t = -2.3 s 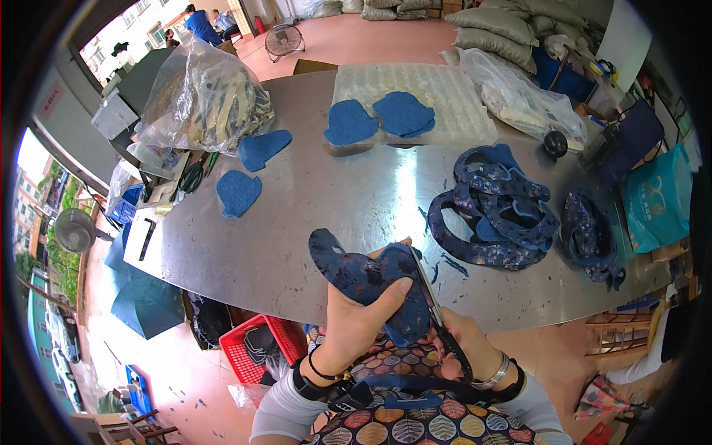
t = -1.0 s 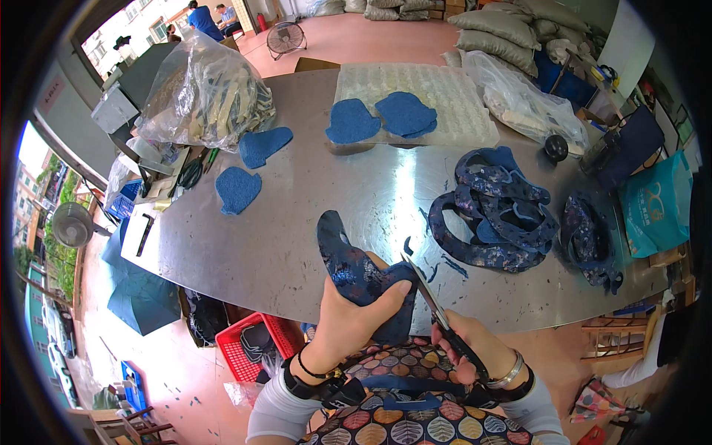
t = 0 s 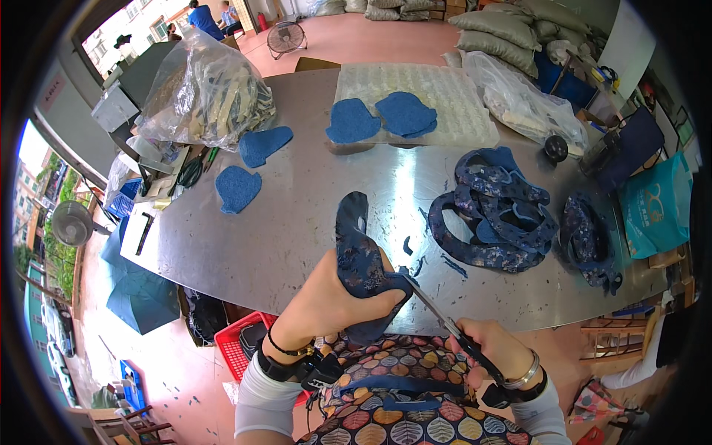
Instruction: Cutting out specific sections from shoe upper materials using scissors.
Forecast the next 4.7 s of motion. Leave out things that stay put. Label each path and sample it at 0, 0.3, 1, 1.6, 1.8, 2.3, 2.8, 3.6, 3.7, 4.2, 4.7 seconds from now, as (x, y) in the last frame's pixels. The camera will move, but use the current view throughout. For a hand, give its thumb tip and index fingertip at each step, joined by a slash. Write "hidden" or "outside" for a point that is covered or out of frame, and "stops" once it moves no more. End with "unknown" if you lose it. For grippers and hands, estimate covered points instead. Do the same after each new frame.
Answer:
navy floral shoe upper: (362, 267) (364, 253) (379, 256) (381, 256) (384, 256) (395, 259) (397, 261) (395, 262) (393, 263) (397, 264) (389, 258)
black-handled scissors: (454, 329) (454, 328) (453, 335) (455, 336) (457, 337) (459, 338) (459, 339) (450, 343) stops
left hand: (402, 293)/(386, 277) (398, 288)/(385, 271) (407, 300)/(395, 240) (402, 299)/(390, 242) (395, 303)/(393, 246) (396, 310)/(403, 251) (398, 309)/(407, 249) (399, 290)/(404, 249) (399, 293)/(402, 250) (403, 298)/(402, 256) (408, 287)/(396, 249)
right hand: (460, 385)/(449, 344) (461, 384)/(454, 347) (446, 356)/(444, 354) (469, 380)/(448, 352) (472, 386)/(455, 354) (460, 396)/(461, 348) (460, 396)/(461, 350) (447, 357)/(443, 358) (444, 351)/(440, 360) (457, 379)/(439, 360) (440, 388)/(439, 357)

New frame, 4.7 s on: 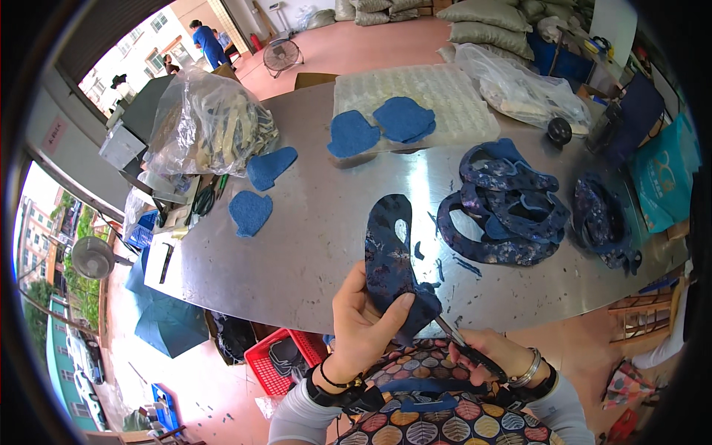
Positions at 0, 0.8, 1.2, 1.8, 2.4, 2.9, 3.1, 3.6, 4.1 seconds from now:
navy floral shoe upper: (390, 269) (371, 286) (379, 317) (373, 305) (371, 297) (356, 303) (346, 302) (337, 289) (339, 287)
black-handled scissors: (462, 345) (447, 355) (451, 369) (463, 316) (450, 258) (451, 255) (411, 264) (488, 258) (603, 268)
thin blue fabric offcut strip: hidden hidden (415, 314) (421, 301) (425, 273) (447, 261) (454, 258) (417, 286) (548, 330)
left hand: (411, 296)/(396, 261) (396, 308)/(381, 276) (401, 331)/(385, 295) (399, 324)/(380, 284) (393, 312)/(373, 272) (374, 310)/(360, 274) (363, 310)/(350, 277) (349, 317)/(337, 283) (347, 317)/(338, 289)
right hand: (456, 391)/(456, 359) (445, 389)/(438, 362) (472, 379)/(430, 372) (471, 363)/(444, 341) (413, 312)/(418, 301) (420, 283)/(428, 275) (421, 286)/(431, 266) (471, 282)/(487, 264) (591, 296)/(603, 271)

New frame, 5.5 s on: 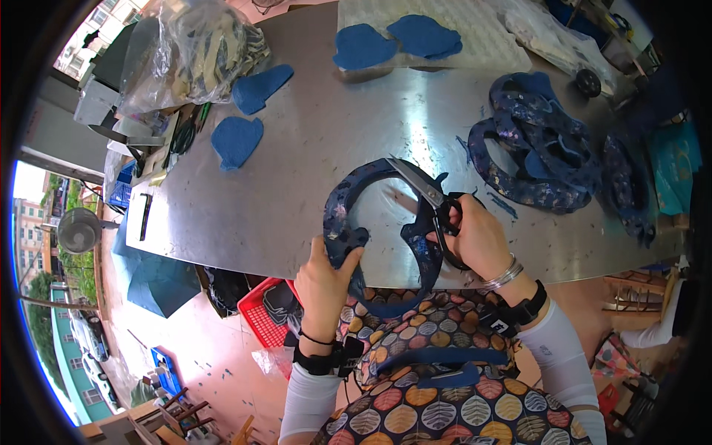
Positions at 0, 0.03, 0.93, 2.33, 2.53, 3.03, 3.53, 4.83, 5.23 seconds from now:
navy floral shoe upper: (339, 217) (337, 217) (336, 226) (371, 241) (373, 241) (393, 231) (416, 261) (372, 240) (375, 241)
black-handled scissors: (437, 202) (438, 202) (438, 203) (449, 200) (449, 201) (467, 207) (463, 243) (460, 305) (460, 322)
left hand: (355, 251)/(331, 247) (351, 251)/(325, 248) (341, 267)/(327, 244) (383, 282)/(383, 251) (386, 281)/(384, 250) (380, 285)/(383, 255) (383, 286)/(392, 276) (396, 297)/(379, 251) (389, 291)/(387, 259)
right hand: (432, 238)/(458, 214) (433, 238)/(458, 214) (435, 236)/(459, 214) (457, 230)/(464, 205) (457, 229)/(464, 204) (452, 238)/(467, 206) (470, 280)/(466, 240) (456, 347)/(441, 319) (467, 363)/(448, 339)

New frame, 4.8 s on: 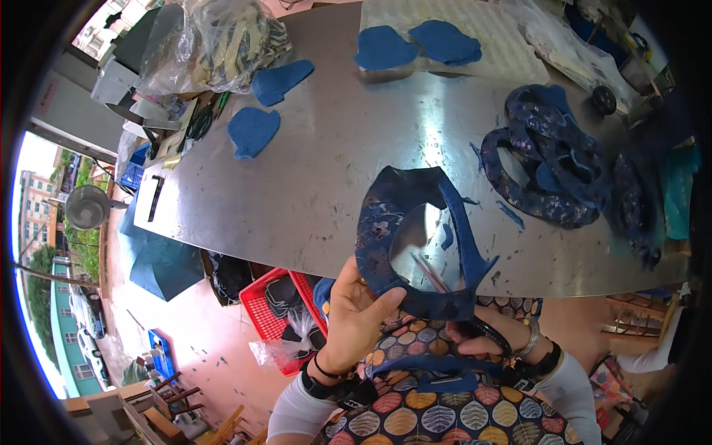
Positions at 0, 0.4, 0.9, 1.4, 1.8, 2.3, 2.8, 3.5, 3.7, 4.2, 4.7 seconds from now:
navy floral shoe upper: (380, 236) (383, 237) (381, 238) (383, 237) (389, 237) (389, 236) (396, 236) (398, 234) (411, 236) stops
black-handled scissors: (462, 309) (461, 327) (465, 336) (465, 335) (466, 335) (467, 332) (473, 335) (476, 334) stops
left hand: (399, 295)/(386, 248) (393, 288)/(393, 256) (395, 294)/(390, 263) (399, 291)/(394, 255) (403, 295)/(396, 253) (408, 288)/(401, 244) (411, 286)/(408, 255) (416, 284)/(413, 249) (412, 276)/(421, 243) (418, 287)/(425, 250) (424, 292)/(429, 253)
right hand: (454, 351)/(442, 322) (463, 368)/(447, 343) (462, 373)/(451, 352) (465, 373)/(462, 351) (476, 373)/(457, 354) (463, 373)/(466, 354) (478, 387)/(464, 351) (466, 373)/(468, 349) (469, 375)/(472, 349) (480, 378)/(466, 348) (502, 372)/(471, 354)

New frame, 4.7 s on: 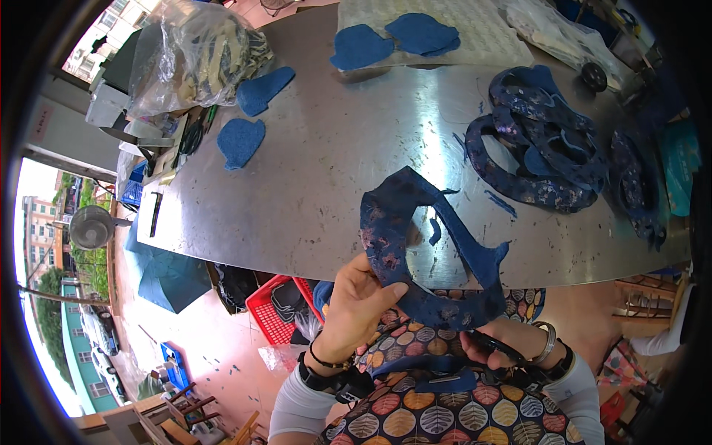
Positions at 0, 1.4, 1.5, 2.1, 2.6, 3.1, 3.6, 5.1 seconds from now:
navy floral shoe upper: (385, 238) (395, 245) (398, 245) (395, 236) (391, 247) (397, 252) stops
left hand: (405, 290)/(408, 251) (421, 281)/(418, 248) (423, 280)/(422, 247) (413, 269)/(415, 246) (416, 283)/(422, 262) (423, 292)/(429, 273) (425, 289)/(428, 274) (430, 285)/(434, 272)
right hand: (493, 370)/(467, 351) (468, 371)/(466, 334) (475, 370)/(463, 333) (504, 367)/(456, 329) (506, 353)/(467, 347) (501, 372)/(468, 349) (472, 378)/(469, 347) (461, 354)/(449, 331)

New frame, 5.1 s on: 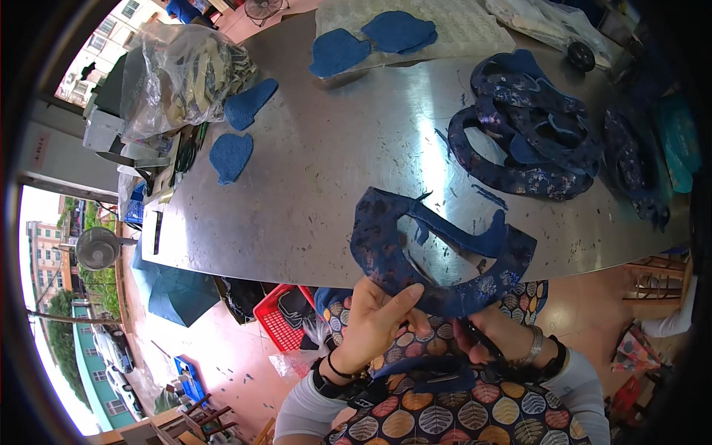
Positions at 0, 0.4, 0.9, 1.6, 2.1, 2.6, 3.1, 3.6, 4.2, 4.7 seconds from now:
navy floral shoe upper: (383, 258) (388, 264) (387, 265) (384, 273) (387, 274) (387, 276) (388, 279) (390, 279) (392, 279) (397, 278)
black-handled scissors: (472, 326) (495, 262) (470, 294) (465, 335) (470, 324) (468, 341) (465, 346) (469, 345) (467, 348) (461, 323)
left hand: (414, 287)/(419, 273) (430, 293)/(428, 285) (406, 285)/(406, 254) (406, 294)/(389, 266) (410, 294)/(398, 266) (411, 301)/(399, 269) (413, 302)/(405, 274) (416, 303)/(409, 277) (417, 306)/(407, 276) (409, 301)/(413, 279)
right hand: (454, 354)/(444, 330) (457, 306)/(454, 317) (477, 335)/(464, 342) (482, 377)/(451, 349) (494, 361)/(451, 350) (487, 375)/(459, 359) (462, 388)/(457, 356) (491, 383)/(446, 354) (478, 385)/(448, 346) (467, 371)/(456, 353)

